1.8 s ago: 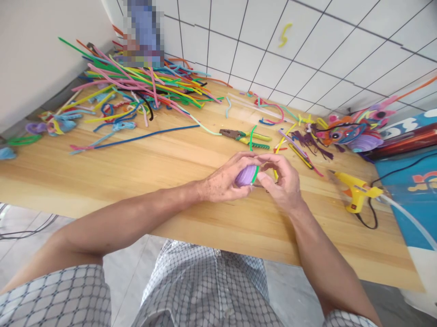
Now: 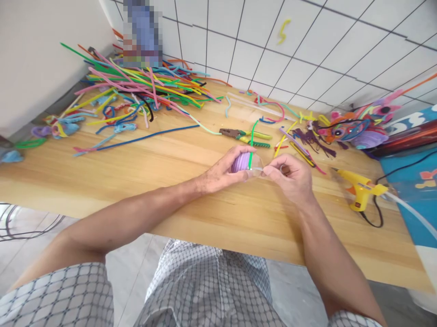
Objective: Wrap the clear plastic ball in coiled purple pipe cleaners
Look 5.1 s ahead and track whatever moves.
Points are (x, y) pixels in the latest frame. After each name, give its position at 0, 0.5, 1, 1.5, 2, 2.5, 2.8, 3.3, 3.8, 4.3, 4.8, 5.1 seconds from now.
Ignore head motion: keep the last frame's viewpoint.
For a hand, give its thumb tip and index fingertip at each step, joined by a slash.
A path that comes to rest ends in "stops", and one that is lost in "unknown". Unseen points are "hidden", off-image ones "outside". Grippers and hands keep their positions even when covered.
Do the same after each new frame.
clear plastic ball half wrapped in purple pipe cleaners: (247, 163) (246, 164) (246, 166) (245, 161) (248, 157) (286, 104) (311, 90) (305, 97) (291, 88) (281, 81) (269, 80) (260, 76)
green pipe cleaner: (251, 157) (251, 157) (251, 160) (250, 155) (253, 154) (288, 100) (323, 86) (318, 91) (298, 84) (286, 83) (282, 102) (279, 98)
small white tape backing strip: (257, 170) (255, 169) (256, 167) (284, 149) hidden hidden hidden hidden hidden hidden hidden hidden
left hand: (250, 175)/(256, 152) (250, 177)/(258, 154) (250, 178)/(258, 155) (247, 174)/(254, 152) (253, 173)/(262, 144) (288, 134)/(330, 44) (309, 133)/outside (300, 132)/outside (297, 111)/(330, 34) (296, 91)/(294, 57) (287, 62)/(274, 58) (272, 36)/(258, 60)
right hand: (261, 168)/(267, 172) (258, 168)/(263, 172) (259, 167)/(264, 171) (287, 152)/(290, 158) (258, 161)/(259, 133) (293, 129)/(299, 72) (317, 118)/(325, 65) (310, 115)/(314, 66) (307, 101)/(305, 64) (295, 94)/(291, 71) (301, 89)/(294, 72) (287, 102)/(285, 90)

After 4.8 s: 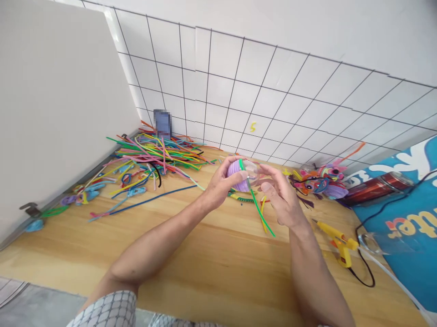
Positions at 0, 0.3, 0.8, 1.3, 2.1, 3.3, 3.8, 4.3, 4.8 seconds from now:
clear plastic ball half wrapped in purple pipe cleaners: (241, 175) (236, 171) (234, 168) (234, 169) (237, 174) (244, 178) (243, 179) (243, 185) (241, 180)
green pipe cleaner: (251, 189) (249, 183) (252, 191) (248, 194) (256, 185) (250, 173) (247, 172) (246, 184) (243, 179)
left hand: (248, 172)/(244, 160) (238, 159)/(235, 159) (233, 156)/(234, 159) (235, 158)/(234, 160) (244, 166)/(237, 162) (253, 183)/(250, 168) (251, 181)/(249, 169) (247, 170)/(250, 174) (240, 164)/(249, 171)
right hand: (260, 183)/(257, 167) (256, 184)/(253, 176) (253, 185)/(247, 184) (250, 189)/(246, 188) (249, 185)/(248, 185) (249, 186)/(254, 175) (248, 187)/(249, 174) (252, 184)/(254, 172) (252, 187)/(254, 171)

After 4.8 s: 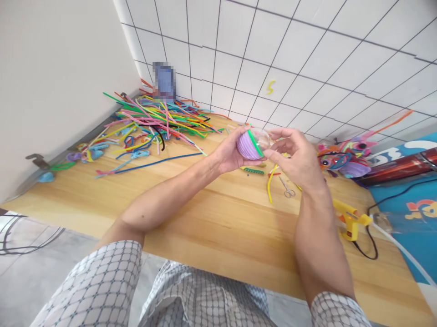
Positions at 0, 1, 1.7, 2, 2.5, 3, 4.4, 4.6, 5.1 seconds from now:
clear plastic ball half wrapped in purple pipe cleaners: (253, 144) (249, 150) (265, 167) (267, 179) (246, 190) (245, 193) (249, 197) (249, 198) (249, 201)
green pipe cleaner: (255, 144) (253, 149) (271, 163) (271, 174) (250, 186) (251, 190) (254, 195) (254, 198) (253, 201)
left hand: (253, 125)/(262, 135) (251, 136)/(255, 140) (272, 164)/(274, 155) (273, 185)/(276, 169) (251, 197)/(253, 177) (251, 199)/(256, 181) (249, 209)/(260, 183) (248, 211)/(262, 187) (250, 213)/(262, 194)
right hand: (264, 152)/(269, 133) (256, 154)/(258, 139) (262, 180)/(270, 153) (260, 191)/(271, 166) (244, 203)/(249, 179) (244, 206)/(249, 181) (252, 197)/(257, 183) (253, 199)/(255, 181) (257, 196)/(256, 181)

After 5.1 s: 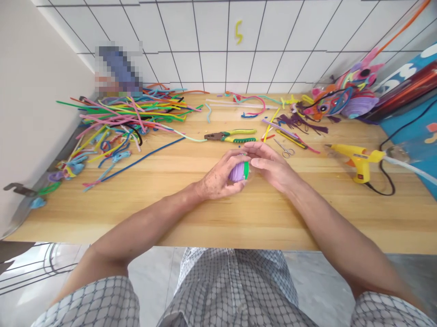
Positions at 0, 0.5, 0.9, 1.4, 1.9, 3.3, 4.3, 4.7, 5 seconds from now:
left hand: (245, 183)/(252, 159) (244, 182)/(252, 159) (245, 183)/(248, 154) (244, 183)/(248, 152) (243, 176)/(247, 153) (243, 176)/(247, 151) (243, 181)/(245, 150) (244, 182)/(244, 151) (244, 182)/(244, 154)
right hand: (247, 162)/(245, 148) (246, 168)/(246, 155) (246, 167)/(245, 160) (245, 170)/(245, 160) (244, 170)/(245, 164) (246, 167)/(239, 156) (245, 167)/(243, 161) stops

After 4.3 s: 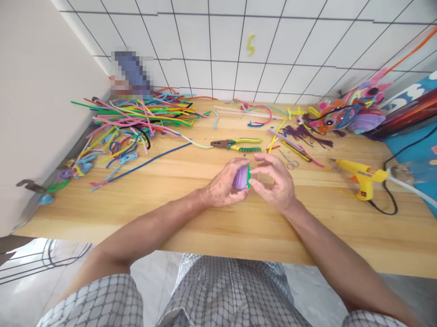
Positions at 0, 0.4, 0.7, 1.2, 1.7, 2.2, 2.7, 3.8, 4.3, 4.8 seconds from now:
green pipe cleaner: (249, 176) (248, 177) (249, 177) (250, 178) (248, 173) (246, 168) (245, 167) (247, 168) (246, 169) (240, 174)
left hand: (247, 191)/(252, 162) (248, 192)/(251, 164) (248, 192)/(251, 166) (248, 193)/(251, 167) (246, 185)/(252, 166) (244, 175)/(253, 163) (244, 184)/(253, 157) (242, 177)/(251, 171) (241, 178)/(252, 169) (239, 187)/(253, 168)
right hand: (250, 178)/(249, 173) (252, 182)/(247, 175) (252, 181)/(248, 172) (251, 182)/(248, 173) (250, 174)/(249, 168) (250, 171)/(250, 166) (251, 168)/(252, 164) (250, 172)/(250, 166) stops

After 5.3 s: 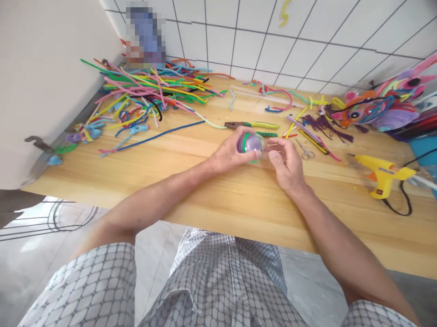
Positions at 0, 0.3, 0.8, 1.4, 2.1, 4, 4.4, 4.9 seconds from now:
clear plastic ball half wrapped in purple pipe cleaners: (251, 147) (244, 139) (247, 141) (250, 152) stops
green pipe cleaner: (244, 143) (246, 138) (240, 133) (239, 150) (242, 152) (260, 149) stops
yellow hot glue gun: (384, 173) (384, 173) (384, 173) (384, 173) (384, 173) hidden (308, 140) (292, 145)
left hand: (258, 154)/(255, 136) (245, 122)/(249, 128) (254, 137)/(247, 128) (256, 161)/(253, 140) (253, 165)/(257, 143) (255, 173)/(258, 150) stops
right hand: (268, 152)/(268, 142) (263, 155)/(267, 140) (258, 157)/(265, 139) (247, 163)/(261, 137) (249, 164)/(254, 142) unknown

